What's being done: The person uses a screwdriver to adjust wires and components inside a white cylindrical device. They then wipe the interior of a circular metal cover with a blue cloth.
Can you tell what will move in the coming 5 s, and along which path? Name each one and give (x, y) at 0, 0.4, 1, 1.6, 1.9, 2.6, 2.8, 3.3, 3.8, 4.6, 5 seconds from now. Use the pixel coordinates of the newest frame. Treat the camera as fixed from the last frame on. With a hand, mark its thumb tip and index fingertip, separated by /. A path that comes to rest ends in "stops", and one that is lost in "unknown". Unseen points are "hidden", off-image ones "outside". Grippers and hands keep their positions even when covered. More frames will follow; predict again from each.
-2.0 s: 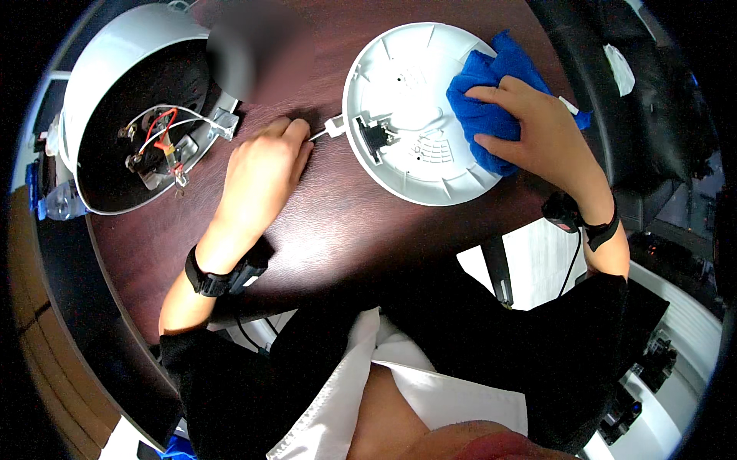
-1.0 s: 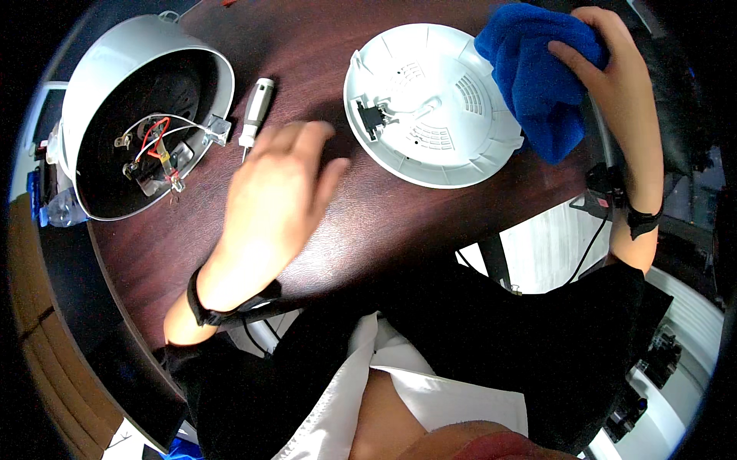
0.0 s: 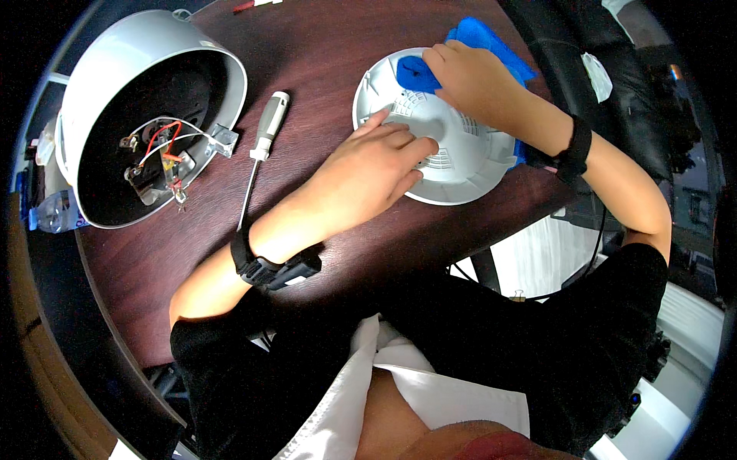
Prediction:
blue cloth: (466, 55) (469, 59) (477, 76) (471, 83) (485, 106) (477, 98) (474, 92) (484, 95) (457, 88) stops
left hand: (414, 175)/(430, 148) (418, 201)/(436, 137) stops
right hand: (437, 84)/(432, 65) (436, 82)/(432, 79) (442, 90)/(439, 75) (432, 84)/(432, 70) (446, 113)/(436, 99) (427, 75)/(419, 59) (425, 93)/(403, 81) (443, 76)/(418, 69) (421, 114)/(393, 105) (442, 130)/(420, 114) (433, 109)/(407, 85)

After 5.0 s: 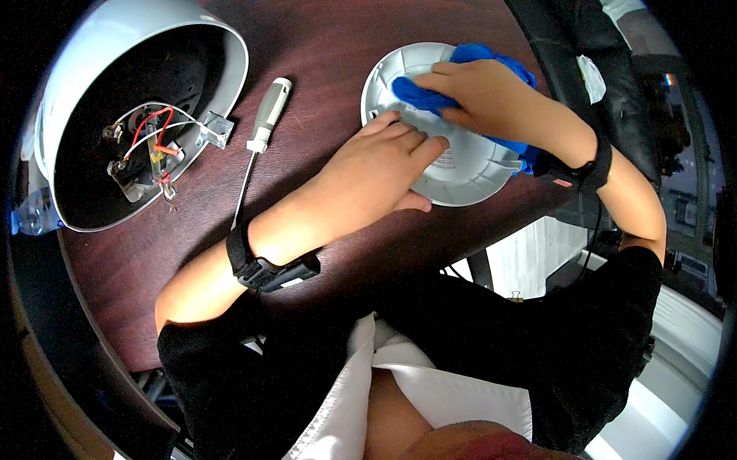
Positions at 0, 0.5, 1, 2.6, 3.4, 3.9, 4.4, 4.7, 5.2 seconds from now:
blue cloth: (472, 87) (471, 88) (481, 103) (463, 87) (461, 89) (459, 91) (461, 93) stops
round white vented cover: (441, 124) (440, 125) (444, 126) hidden (441, 126) (440, 132) (442, 135) stops
right hand: (441, 108)/(417, 82) (438, 108)/(419, 87) (427, 66)/(417, 43) (413, 101)/(397, 86) (410, 111)/(386, 98) (423, 126)/(391, 112) (432, 137)/(396, 117) (418, 127)/(384, 104) (412, 123)/(393, 99)

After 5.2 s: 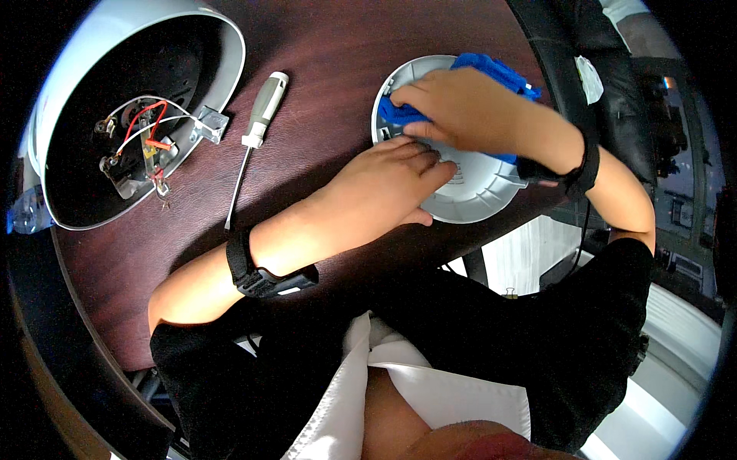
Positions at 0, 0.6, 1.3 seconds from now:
right hand: (416, 122)/(398, 97) (425, 126)/(392, 118) (435, 129)/(404, 117)

